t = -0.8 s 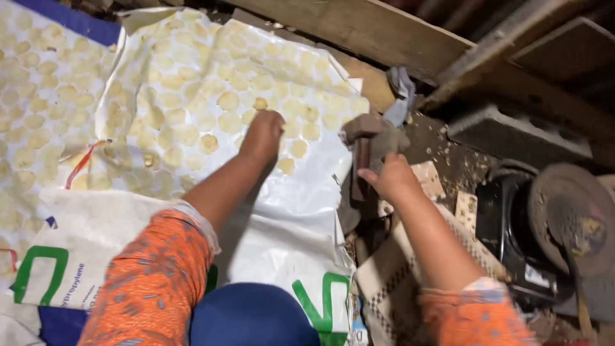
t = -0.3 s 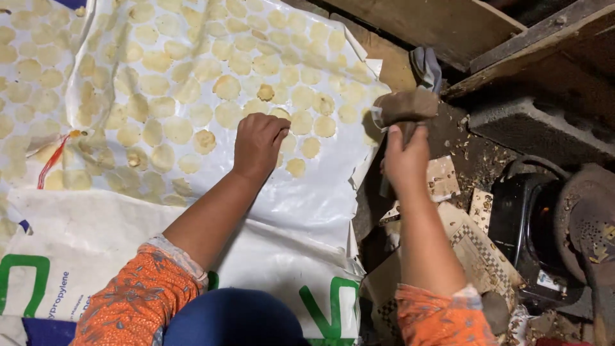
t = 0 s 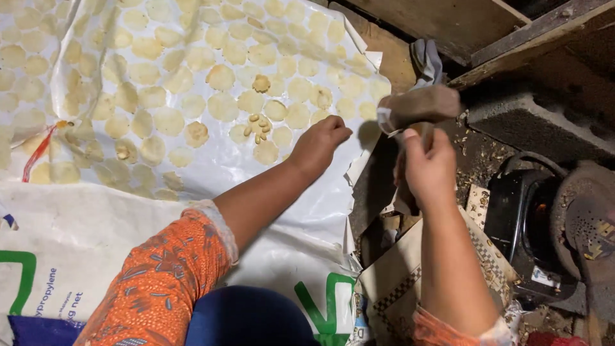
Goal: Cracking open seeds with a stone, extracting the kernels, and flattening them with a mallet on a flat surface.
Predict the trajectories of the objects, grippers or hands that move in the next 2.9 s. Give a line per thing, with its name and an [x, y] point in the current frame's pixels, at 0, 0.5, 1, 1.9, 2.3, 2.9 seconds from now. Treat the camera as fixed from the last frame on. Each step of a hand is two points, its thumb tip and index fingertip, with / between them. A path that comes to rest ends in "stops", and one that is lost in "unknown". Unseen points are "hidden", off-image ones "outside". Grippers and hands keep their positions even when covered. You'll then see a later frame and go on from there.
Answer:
wooden-handled mallet: [419, 115] [368, 135] [377, 111] [378, 116] [373, 118] [402, 148]
small pale seed kernel: hidden hidden [261, 127] [261, 127] [259, 129] [329, 149]
left hand: [342, 141]/[349, 133] [285, 137]/[281, 117] [266, 129]/[263, 121] [269, 138]/[263, 121] [269, 132]/[264, 125] [327, 152]/[324, 143]
right hand: [408, 129]/[410, 135] [358, 148]/[371, 147] [363, 128]/[377, 134] [361, 135]/[377, 137] [358, 137]/[372, 140] [375, 173]/[382, 165]

